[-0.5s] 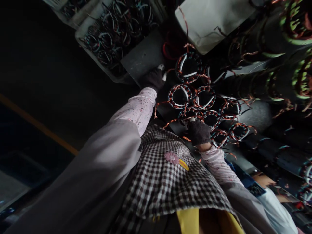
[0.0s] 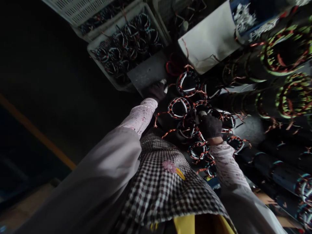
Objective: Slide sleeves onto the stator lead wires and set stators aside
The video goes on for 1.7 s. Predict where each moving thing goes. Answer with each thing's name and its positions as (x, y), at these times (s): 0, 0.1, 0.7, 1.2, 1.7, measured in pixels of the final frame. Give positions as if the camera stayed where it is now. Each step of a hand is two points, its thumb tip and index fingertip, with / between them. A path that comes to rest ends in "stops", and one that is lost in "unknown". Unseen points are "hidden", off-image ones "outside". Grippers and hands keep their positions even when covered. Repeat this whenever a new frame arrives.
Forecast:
dark stator with white sleeves: (212, 88) (212, 88) (212, 88) (213, 96) (213, 96)
right hand: (199, 118)/(202, 115) (199, 116)/(201, 116) (200, 113)/(202, 113) (208, 94)/(210, 92) (208, 94)/(211, 94)

